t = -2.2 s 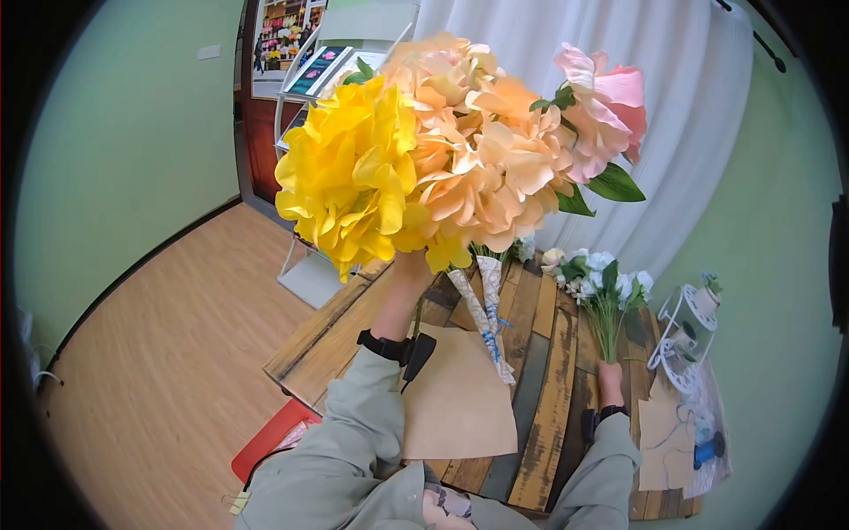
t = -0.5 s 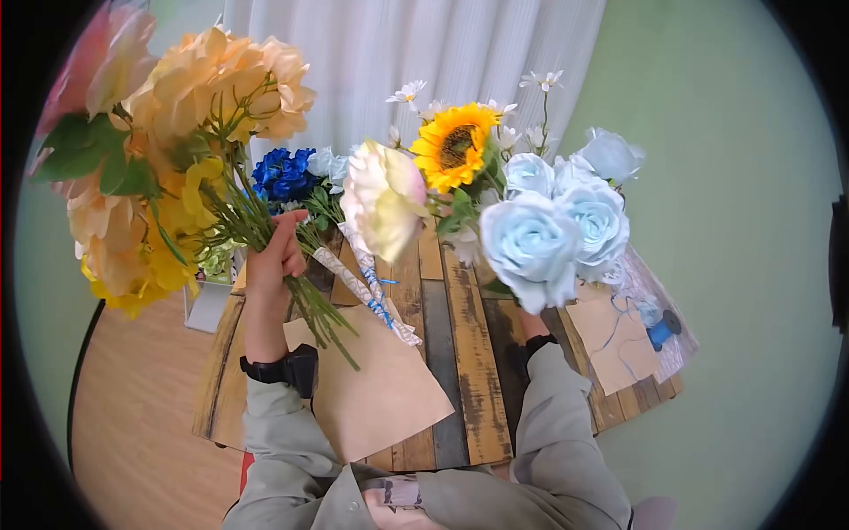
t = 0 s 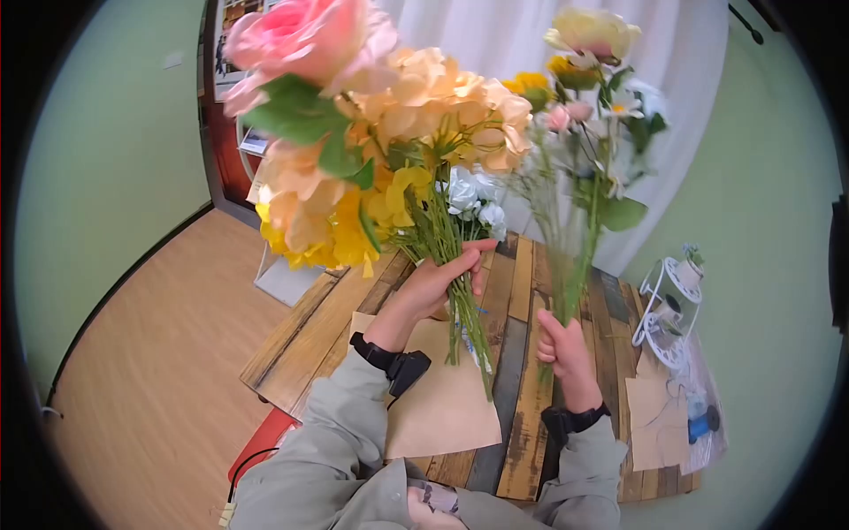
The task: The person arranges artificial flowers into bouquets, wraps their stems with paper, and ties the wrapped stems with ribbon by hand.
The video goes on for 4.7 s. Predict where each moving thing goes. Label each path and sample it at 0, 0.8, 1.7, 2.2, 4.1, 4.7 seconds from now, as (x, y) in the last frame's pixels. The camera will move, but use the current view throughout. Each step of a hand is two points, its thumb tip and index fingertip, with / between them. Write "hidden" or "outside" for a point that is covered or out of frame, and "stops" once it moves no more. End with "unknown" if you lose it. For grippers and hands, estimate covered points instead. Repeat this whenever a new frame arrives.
yellow, peach and pink flower bouquet: (391, 166) (420, 176) (262, 187) (323, 165) (349, 183) (333, 173)
mixed bunch of blue roses and daisies: (584, 139) (561, 138) (670, 210) (678, 253) (656, 254) (572, 219)
left hand: (477, 249)/(492, 243) (498, 274)/(502, 271) (362, 197)/(386, 200) (420, 215)/(431, 213) (438, 235)/(450, 231) (416, 221)/(424, 217)
right hand: (540, 312)/(548, 323) (489, 346)/(488, 348) (588, 317)/(593, 328) (608, 327)/(609, 345) (615, 328)/(620, 331) (582, 320)/(588, 332)

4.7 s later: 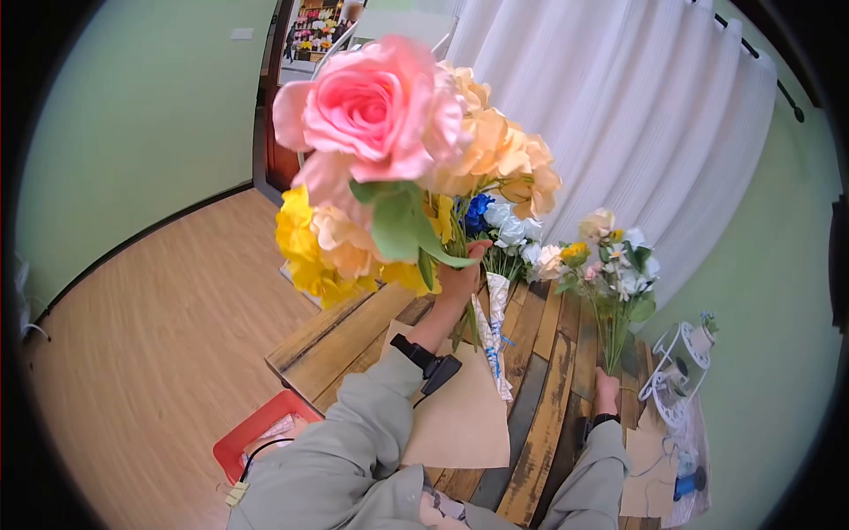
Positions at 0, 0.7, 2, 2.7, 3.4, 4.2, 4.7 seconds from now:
yellow, peach and pink flower bouquet: (411, 185) (449, 186) (393, 169) (404, 163) (415, 157) (409, 204) (480, 174)
mixed bunch of blue roses and daisies: (606, 272) (578, 299) (642, 291) (693, 315) (604, 378) (649, 335) (615, 346)
single sunflower stem: hidden hidden (622, 267) (763, 312) (541, 365) (635, 326) (575, 327)
left hand: (480, 247)/(487, 244) (458, 264)/(459, 249) (479, 238)/(486, 233) unknown
right hand: (599, 367)/(601, 379) (582, 377)/(587, 383) (623, 374)/(619, 385) (610, 377)/(612, 389) (596, 362)/(596, 368) (445, 292)/(451, 289) (554, 377)/(560, 373)

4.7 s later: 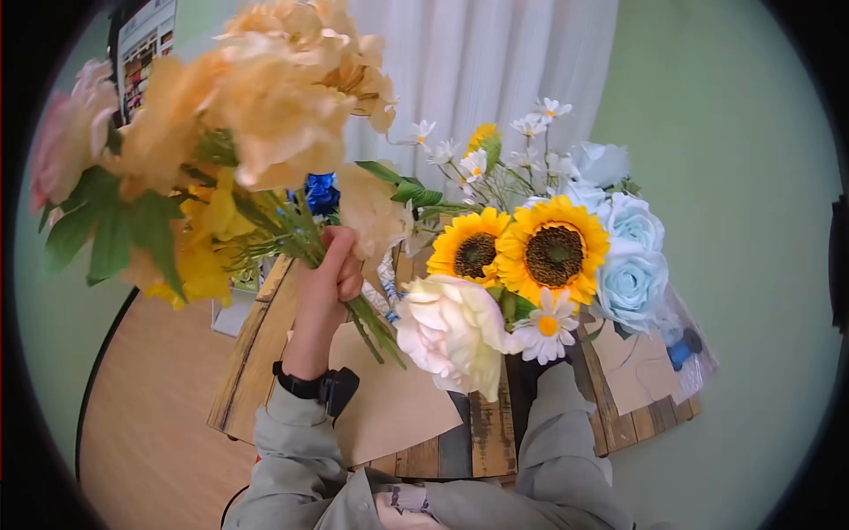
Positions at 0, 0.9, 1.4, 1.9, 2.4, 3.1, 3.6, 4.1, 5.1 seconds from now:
yellow, peach and pink flower bouquet: (232, 172) (302, 145) (159, 170) (117, 234) (149, 207) (146, 208) (157, 208) (210, 199) (290, 189)
mixed bunch of blue roses and daisies: (524, 252) (513, 273) (477, 300) (599, 197) (575, 277) (565, 164) (507, 223) (533, 320) (533, 320)
single sunflower stem: (471, 252) (432, 260) (260, 170) (130, 214) (180, 210) (187, 211) (201, 214) (311, 205) (630, 57)
left hand: (345, 232)/(354, 235) (418, 248)/(403, 259) (245, 178)/(251, 188) (142, 225)/(144, 234) (174, 226)/(172, 239) (180, 226)/(178, 238) (194, 227)/(196, 240) (270, 214)/(283, 203) (370, 211)/(383, 214)
right hand: (473, 311)/(480, 303) (533, 295)/(538, 287) (548, 285)/(550, 285) (577, 277)/(576, 283) (599, 303)/(596, 309) (558, 274)/(557, 285) (529, 291)/(539, 294) (421, 307)/(417, 298) (507, 213)/(491, 215)

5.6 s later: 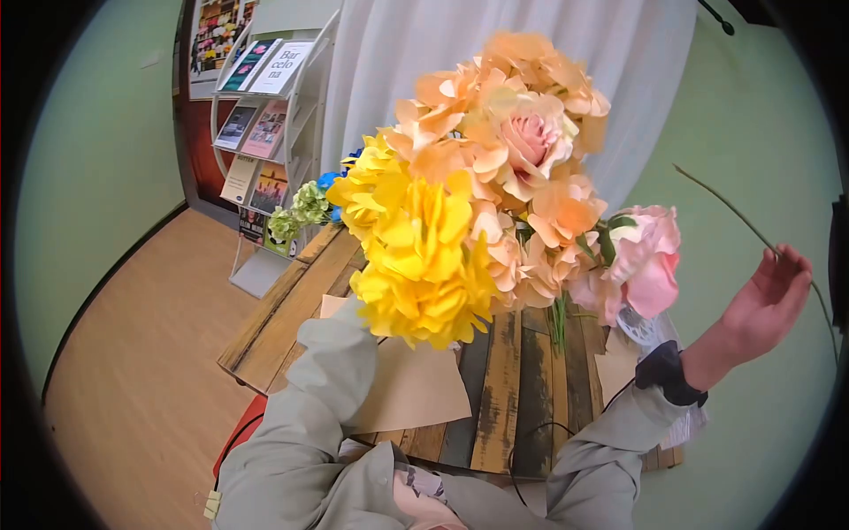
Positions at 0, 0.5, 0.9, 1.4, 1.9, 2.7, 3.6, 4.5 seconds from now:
yellow, peach and pink flower bouquet: (484, 205) (488, 232) (490, 237) (469, 233) (396, 110) (342, 148) (453, 134) (491, 242)
single sunflower stem: (796, 269) hidden (758, 115) (784, 169) (709, 65) hidden (388, 118) (438, 286)
left hand: (437, 213)/(444, 214) (423, 257)/(429, 252) (417, 268)/(423, 262) (410, 267)/(415, 262) (450, 193)/(457, 202) (418, 173)/(425, 204) (479, 224)/(478, 224) (493, 278)/(493, 266)
right hand: (799, 277)/(793, 251) (577, 219)/(565, 214) (537, 225)/(534, 225) (549, 218)/(542, 220) (560, 235)/(548, 238) (450, 289)/(437, 288) (451, 258)/(452, 262) (515, 282)/(513, 277)

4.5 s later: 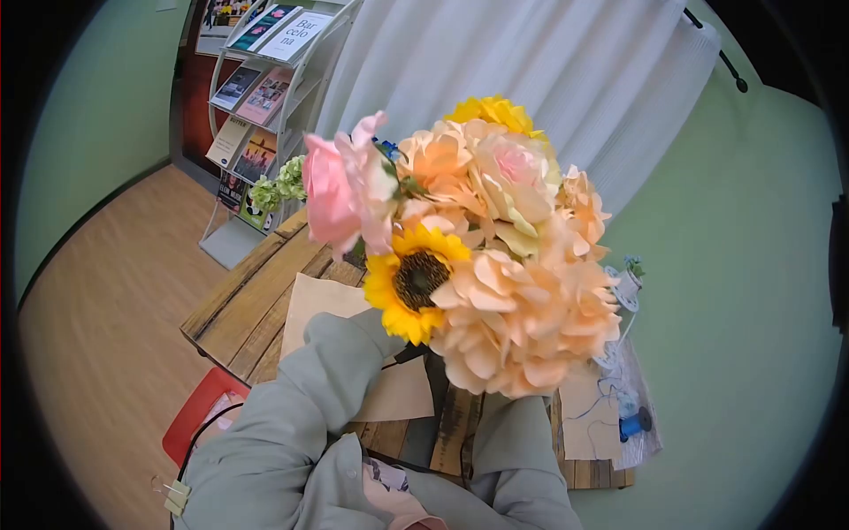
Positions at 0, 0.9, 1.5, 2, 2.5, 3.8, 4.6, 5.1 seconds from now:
yellow, peach and pink flower bouquet: (478, 245) (456, 157) (385, 156) (366, 169) (351, 167) (299, 257) (313, 265) (317, 258)
single sunflower stem: (418, 281) (510, 138) (437, 90) (646, 141) hidden hidden hidden hidden
tan wrapping paper with patterned back: (378, 371) (378, 371) (378, 371) (378, 371) (378, 371) (349, 360) (368, 357) (366, 350)
left hand: (478, 281)/(479, 269) (491, 259)/(491, 259) (463, 244)/(464, 238) (440, 225)/(438, 238) (411, 201)/(408, 219) (302, 409)/(313, 398) (365, 375)/(376, 366) (374, 352)/(384, 342)
right hand: (494, 289)/(492, 283) (447, 293)/(448, 296) (455, 225)/(461, 219) (551, 215)/(544, 216) (535, 262)/(537, 262) (342, 333)/(348, 350) (356, 350)/(349, 353) (368, 348)/(353, 344)

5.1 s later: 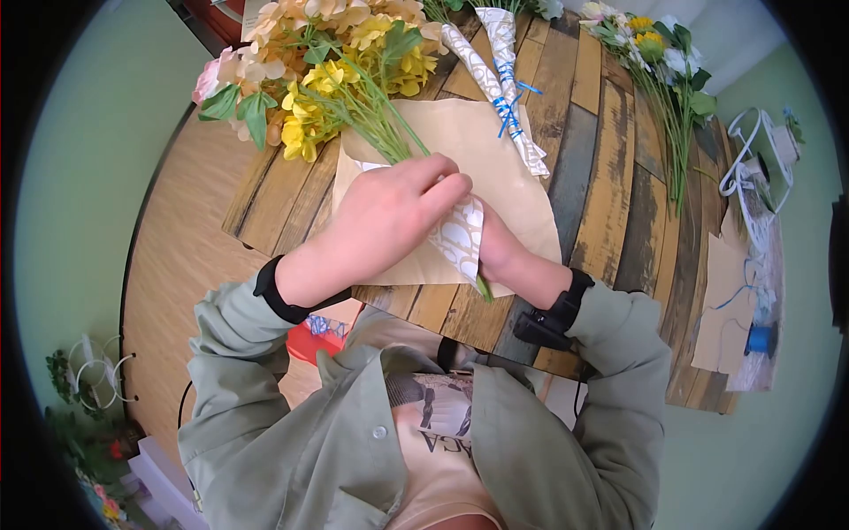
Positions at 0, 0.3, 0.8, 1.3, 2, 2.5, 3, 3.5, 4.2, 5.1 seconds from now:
yellow, peach and pink flower bouquet: (332, 79) (344, 69) (344, 62) (348, 74) (343, 78) (349, 88) (348, 96) (339, 91) (347, 99) (355, 108)
tan wrapping paper with patterned back: (448, 192) (455, 188) (452, 185) (463, 190) (463, 199) (472, 204) (477, 213) (481, 208) (513, 232) (517, 252)
left hand: (442, 206)/(457, 189) (452, 186)/(456, 169) (356, 176)/(386, 187) (430, 185)/(446, 184) (408, 162)/(414, 156) (424, 165)/(434, 164) (422, 168)/(439, 163) (424, 204)/(434, 196) (440, 193)/(456, 186) (463, 211)/(478, 209)
right hand: (444, 194)/(422, 188) (477, 162)/(432, 167) (449, 186)/(422, 180) (445, 232)/(452, 220) (510, 366)/(544, 341) (482, 332)/(512, 332) (488, 324)/(511, 301) (571, 175)/(524, 174) (527, 351)/(530, 314) (487, 346)/(490, 329)

